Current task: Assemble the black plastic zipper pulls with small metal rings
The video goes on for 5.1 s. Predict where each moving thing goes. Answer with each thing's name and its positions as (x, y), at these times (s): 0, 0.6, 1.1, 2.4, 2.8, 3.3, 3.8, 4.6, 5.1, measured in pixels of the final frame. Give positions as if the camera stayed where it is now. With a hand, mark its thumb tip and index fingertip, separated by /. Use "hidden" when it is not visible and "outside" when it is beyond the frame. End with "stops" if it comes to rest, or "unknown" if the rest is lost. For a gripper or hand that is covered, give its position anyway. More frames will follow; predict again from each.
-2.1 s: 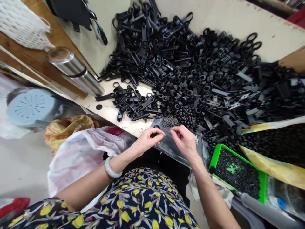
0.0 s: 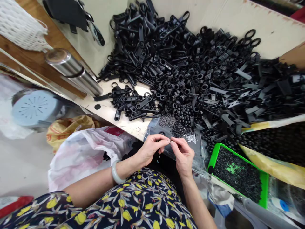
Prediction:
black plastic zipper pull with ring end: (160, 142) (158, 143) (158, 144) (155, 146) (154, 141) (154, 139) (158, 142) (158, 143) (159, 146)
left hand: (171, 141)/(170, 144) (170, 141)/(170, 144) (169, 141)/(169, 144) (165, 141)/(163, 144) (164, 139)/(163, 140) (164, 137)/(164, 140) (168, 143)/(168, 146) (168, 143)/(168, 147) (171, 142)/(170, 146)
right hand: (171, 143)/(171, 138) (171, 144)/(169, 140) (171, 143)/(169, 140) (187, 180)/(186, 179) (173, 133)/(171, 133) (168, 135)/(167, 135) (171, 146)/(169, 145) stops

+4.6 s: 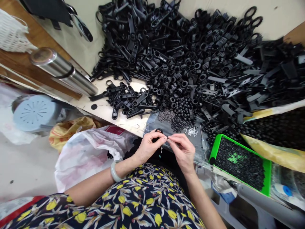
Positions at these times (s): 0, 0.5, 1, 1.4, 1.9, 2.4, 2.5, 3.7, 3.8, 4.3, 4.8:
black plastic zipper pull with ring end: (157, 138) (159, 141) (159, 144) (162, 141) (162, 144) (165, 145) (164, 145) (163, 143) stops
left hand: (167, 138)/(167, 142) (170, 136)/(169, 140) (170, 137)/(169, 141) (167, 145)/(170, 135) (168, 148)/(167, 139) (169, 150)/(171, 140) (168, 149)/(170, 140) (168, 147)/(169, 140) (168, 147)/(170, 140) (168, 148)/(169, 141) (167, 145)/(166, 142)
right hand: (169, 140)/(168, 139) (171, 140)/(169, 137) (170, 142)/(169, 138) (175, 141)/(175, 139) (168, 148)/(167, 145) (169, 147)/(168, 145) (170, 147)/(168, 144) (169, 146)/(166, 144) (169, 146)/(166, 144) (168, 146)/(166, 144) (168, 146)/(166, 147)

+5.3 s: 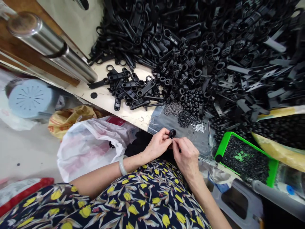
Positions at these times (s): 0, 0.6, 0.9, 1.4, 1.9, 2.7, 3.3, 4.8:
right hand: (175, 141)/(173, 143) (174, 142)/(172, 141) (174, 141)/(172, 142) (174, 140)/(173, 143) (174, 140)/(174, 145) (175, 138)/(173, 140) (176, 139)/(173, 139) (209, 138)/(208, 138)

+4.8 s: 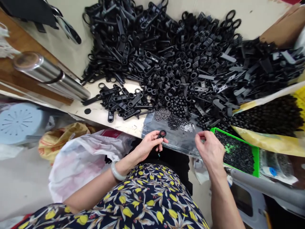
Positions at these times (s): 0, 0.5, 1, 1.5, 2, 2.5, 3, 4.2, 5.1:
thin metal pick tool: (196, 131) (166, 141) (166, 140) (183, 135) (198, 131) (197, 128) (175, 134) (167, 138) hidden
left hand: (165, 139)/(164, 136) (166, 137)/(164, 136) (166, 137)/(164, 136) (165, 141)/(164, 137) (165, 131)/(161, 129) (162, 134)/(162, 129) (168, 135)/(166, 130) (168, 135)/(165, 131) (162, 129)/(164, 125)
right hand: (196, 135)/(196, 136) (171, 145)/(165, 139) (170, 145)/(164, 139) (169, 148)/(163, 142) (200, 135)/(199, 129) (198, 133)/(198, 128) (183, 140)/(177, 134) (169, 143)/(163, 137) (195, 119)/(193, 115)

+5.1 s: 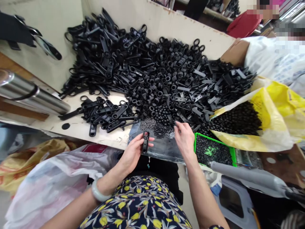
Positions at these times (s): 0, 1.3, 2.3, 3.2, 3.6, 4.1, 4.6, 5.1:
black plastic zipper pull with ring end: (145, 142) (149, 141) (144, 140) (146, 142) (144, 142) (153, 141) (150, 139) (151, 143)
flat black plastic cover piece: (173, 122) (150, 144) (150, 146) (148, 146) (146, 147) (153, 144) (150, 141) hidden
left hand: (146, 138)/(148, 134) (151, 141)/(152, 135) (148, 136)/(149, 137) (151, 143)/(153, 139) (146, 143)/(149, 142) (156, 144)/(159, 138) (154, 142)/(156, 137) (152, 149)/(156, 143)
right hand: (177, 126)/(175, 122) (152, 147)/(151, 141) (149, 151)/(155, 144) (147, 148)/(144, 147) (144, 153)/(143, 143) (152, 148)/(148, 143) (155, 145)/(159, 131) (149, 145)/(146, 139)

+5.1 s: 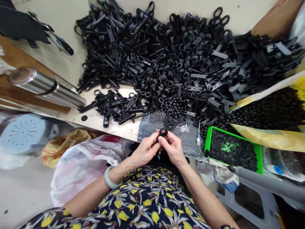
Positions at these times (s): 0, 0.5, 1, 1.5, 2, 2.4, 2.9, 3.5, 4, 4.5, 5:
black plastic zipper pull with ring end: (162, 136) (156, 138) (166, 133) (162, 135) (162, 134) (166, 134) (166, 134) (168, 138) (167, 139) hidden hidden
left hand: (163, 142)/(167, 137) (160, 140)/(164, 137) (166, 133)/(170, 131) (186, 118)/(184, 121) (169, 134)/(170, 131) (172, 134)/(174, 132) (172, 133)/(172, 131) (172, 137)/(173, 136) stops
right hand: (160, 137)/(156, 131) (167, 138)/(158, 133) (171, 135)/(171, 130) (196, 132)/(192, 129) (192, 127)/(190, 128) (187, 131)/(185, 130) (179, 132)/(178, 131) (175, 139)/(173, 138) (178, 138)/(176, 136) (175, 143)/(170, 137) (248, 183)/(275, 171)

